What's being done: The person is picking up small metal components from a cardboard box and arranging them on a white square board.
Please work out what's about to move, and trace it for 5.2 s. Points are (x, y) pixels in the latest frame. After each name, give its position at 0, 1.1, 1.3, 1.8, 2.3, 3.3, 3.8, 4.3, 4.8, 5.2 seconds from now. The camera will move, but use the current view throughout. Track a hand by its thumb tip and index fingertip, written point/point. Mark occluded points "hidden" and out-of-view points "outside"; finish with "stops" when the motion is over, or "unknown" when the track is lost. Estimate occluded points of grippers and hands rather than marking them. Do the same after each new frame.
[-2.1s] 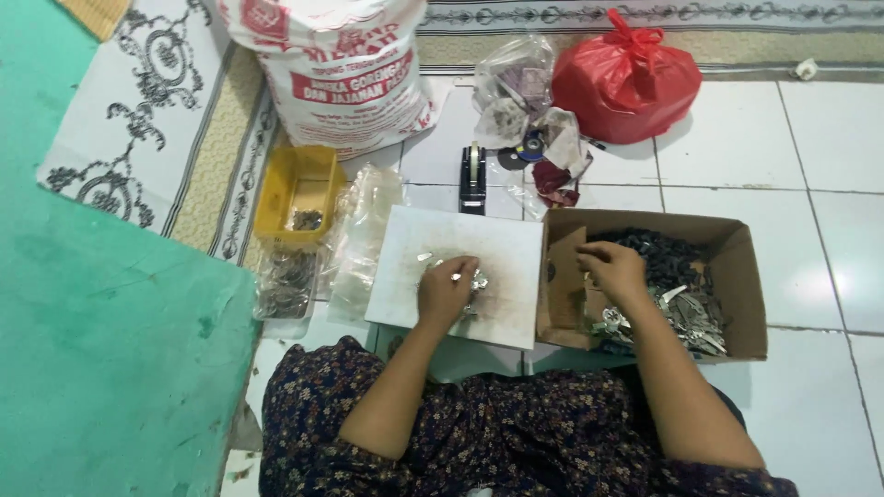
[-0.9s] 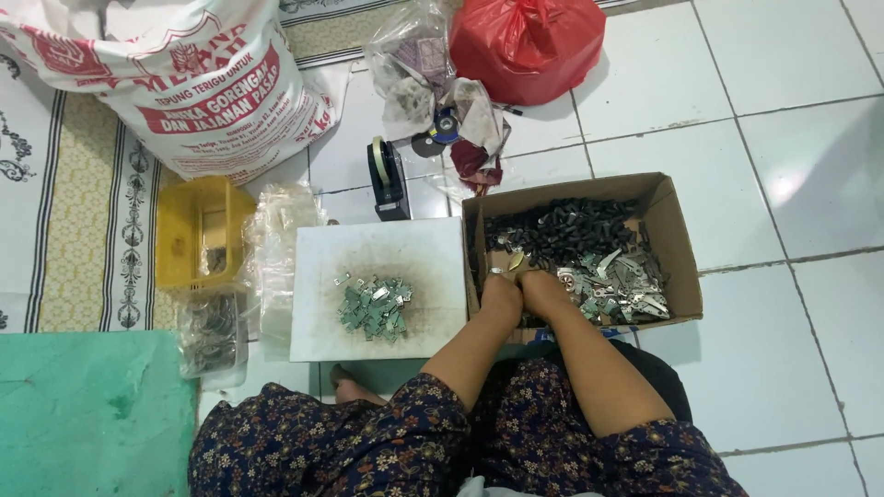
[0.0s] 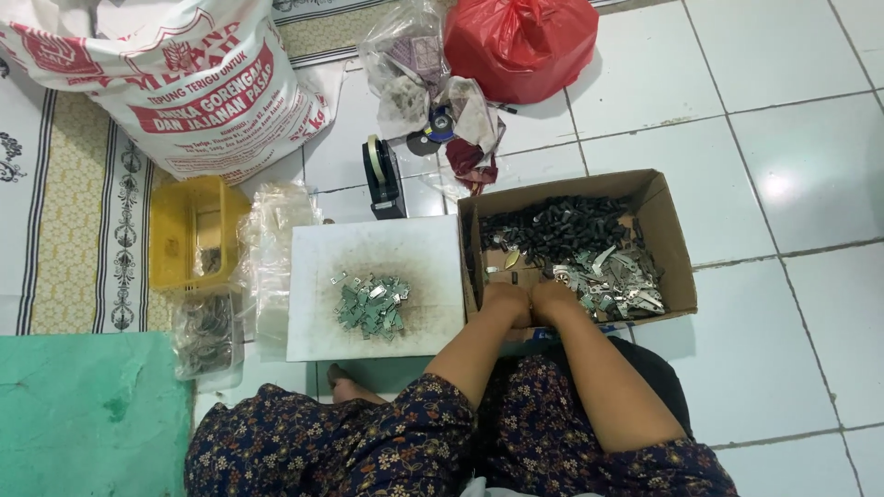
handful of small metal pieces: hidden hidden (541, 290) (536, 284) (532, 282) (533, 282) (530, 277) (530, 271) (535, 282) (536, 283)
left hand: (517, 314)/(511, 312) (522, 317)/(514, 313) (523, 307)/(516, 306) (523, 280)/(519, 272) (522, 279)/(520, 271) (527, 276)/(523, 271) (528, 271)/(524, 269) (525, 261)/(523, 259) (530, 265)/(528, 258) (533, 280)/(526, 270)
right hand: (543, 307)/(544, 306) (533, 325)/(535, 312) (537, 322)/(536, 312) (546, 281)/(545, 273) stops

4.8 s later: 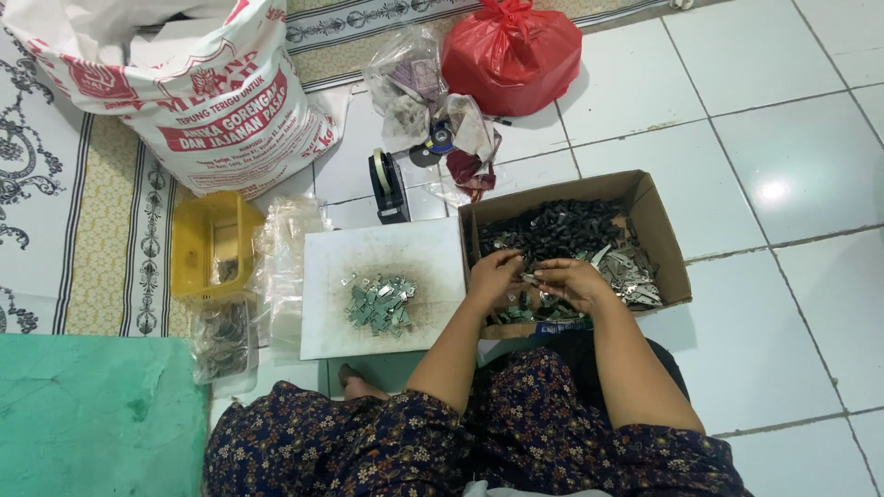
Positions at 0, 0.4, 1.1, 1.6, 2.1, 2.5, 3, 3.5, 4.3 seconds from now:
handful of small metal pieces: (529, 277) (530, 278) (523, 272) (443, 283) (362, 289) (358, 303) hidden hidden hidden
left hand: (523, 260)/(522, 254) (526, 275)/(520, 266) (516, 272)/(511, 268) (437, 287)/(434, 277) (358, 295)/(357, 286) (342, 298)/(343, 284) (443, 287)/(449, 273) (525, 303)/(523, 296) (505, 275)/(501, 271)
right hand: (538, 275)/(539, 266) (534, 274)/(534, 265) (534, 267)/(530, 268) (451, 281)/(453, 272) (372, 291)/(373, 283) (374, 292)/(359, 282) (537, 257)/(534, 243) (542, 272)/(548, 273) (538, 268)/(539, 261)

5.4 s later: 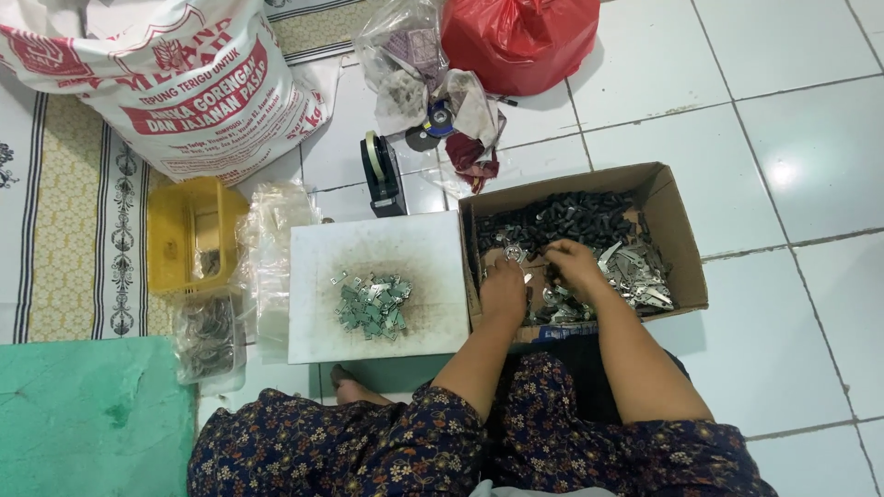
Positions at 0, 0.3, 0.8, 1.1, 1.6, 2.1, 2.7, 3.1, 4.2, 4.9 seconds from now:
handful of small metal pieces: hidden hidden hidden hidden hidden (533, 283) (529, 273) (534, 271) (370, 288) hidden
left hand: (509, 274)/(507, 272) (514, 279)/(513, 271) (513, 283)/(513, 282) (514, 289)/(513, 293) (516, 297)/(514, 300) (523, 275)/(521, 271) (533, 259)/(519, 260) (502, 267)/(486, 266) (367, 294)/(357, 293) (490, 307)/(494, 296)
right hand: (547, 256)/(546, 252) (546, 257)/(542, 257) (534, 283)/(528, 266) (535, 281)/(527, 262) (536, 279)/(535, 269) (540, 298)/(539, 285) (528, 301)/(533, 297) (533, 271)/(539, 265) (383, 297)/(379, 284) (562, 287)/(562, 275)

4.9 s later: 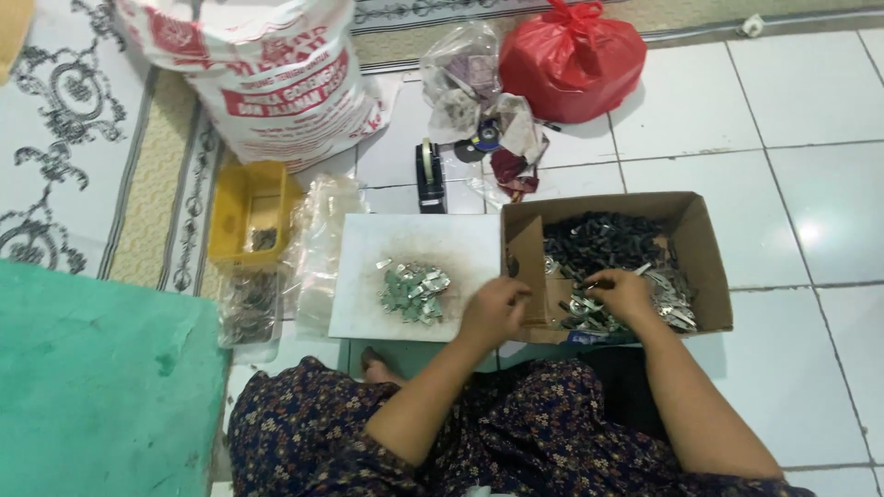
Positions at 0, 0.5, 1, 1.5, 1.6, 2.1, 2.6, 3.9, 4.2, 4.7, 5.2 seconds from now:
handful of small metal pieces: hidden hidden hidden hidden hidden hidden (586, 291) (564, 294) (564, 294) (559, 288) (511, 282)
left hand: (523, 301)/(529, 292) (556, 303)/(553, 316) (546, 319)/(544, 323) (554, 315)/(550, 319) (552, 315)/(550, 320) (552, 314)/(549, 321) (581, 274)/(581, 273) (546, 287)/(545, 269) (551, 297)/(547, 274) (558, 289)/(549, 269) (494, 273)/(493, 256)
right hand: (589, 295)/(589, 284) (600, 305)/(598, 300) (633, 288)/(638, 283) (633, 314)/(634, 311) (630, 312)/(631, 309) (620, 318)/(621, 311) (595, 297)/(596, 284) (595, 312)/(600, 301) (593, 290)/(597, 287) (575, 292)/(576, 280) (518, 279)/(524, 269)

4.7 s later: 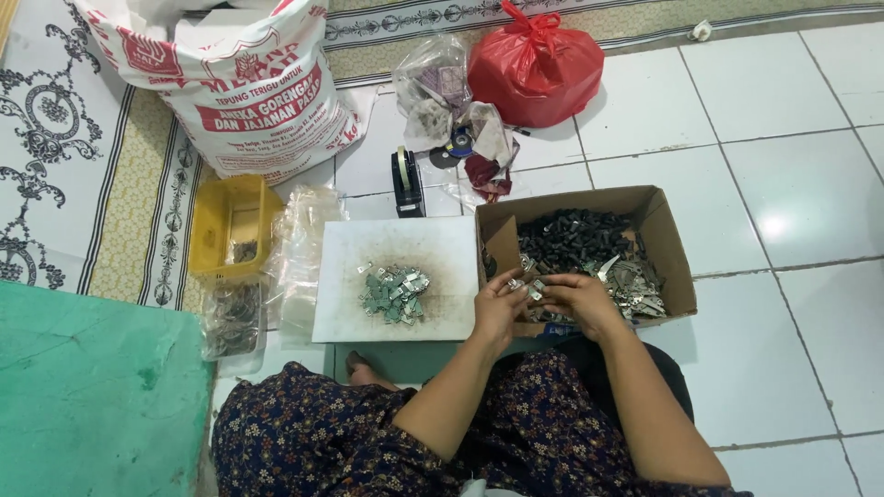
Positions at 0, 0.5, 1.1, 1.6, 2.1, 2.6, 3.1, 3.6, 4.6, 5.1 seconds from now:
handful of small metal pieces: (529, 289) (482, 284) (382, 285) (380, 286) hidden hidden hidden hidden hidden hidden
left hand: (527, 289)/(519, 270) (464, 277)/(463, 260) (379, 284)/(364, 267) (360, 276)/(359, 262) (445, 279)/(445, 268) (536, 312)/(535, 312) (544, 321)/(538, 322) (545, 308)/(540, 310) (546, 281)/(539, 282) (541, 285)/(541, 281)
right hand: (545, 291)/(546, 279) (488, 281)/(495, 271) (385, 287)/(394, 273) (397, 285)/(395, 273) (569, 275)/(571, 264) (571, 321)/(573, 315) (561, 322)/(567, 318) (553, 321)/(558, 312) (560, 289)/(557, 282) (561, 291)/(557, 277)

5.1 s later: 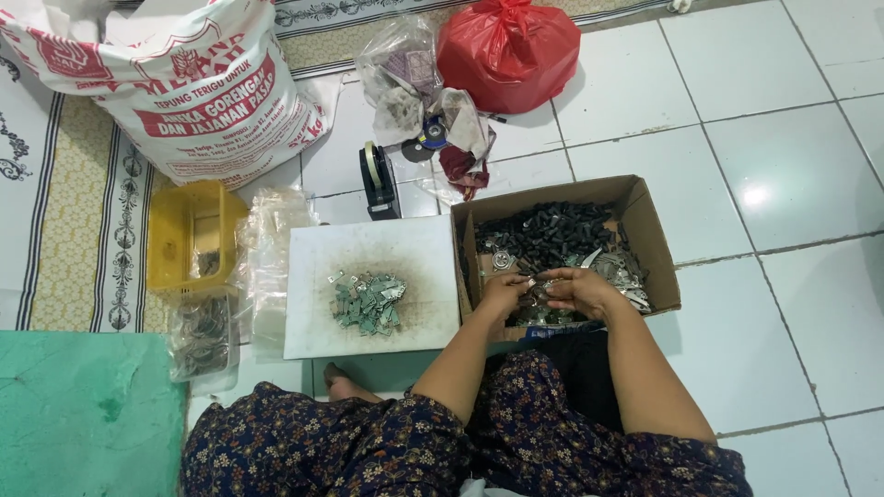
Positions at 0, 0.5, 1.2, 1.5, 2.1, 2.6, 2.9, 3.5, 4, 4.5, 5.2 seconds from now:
handful of small metal pieces: (539, 286) (543, 286) (541, 281) (541, 277) (507, 285) (371, 294) (352, 297) (377, 302) hidden hidden hidden
left hand: (527, 285)/(527, 281) (532, 284)/(529, 279) (524, 275)/(524, 271) (524, 266)/(524, 264) (495, 288)/(489, 272) (371, 302)/(362, 284) (344, 295)/(339, 278) (369, 288)/(364, 270) (530, 303)/(535, 304) (518, 307)/(512, 314) (528, 314)/(512, 314)
right hand: (547, 292)/(543, 277) (554, 289)/(555, 269) (558, 275)/(560, 254) (562, 266)/(555, 253) (529, 286)/(518, 264) (388, 299)/(382, 274) (365, 293)/(355, 269) (495, 265)/(490, 250) (561, 305)/(559, 298) (544, 323)/(547, 313) (537, 322)/(538, 314)

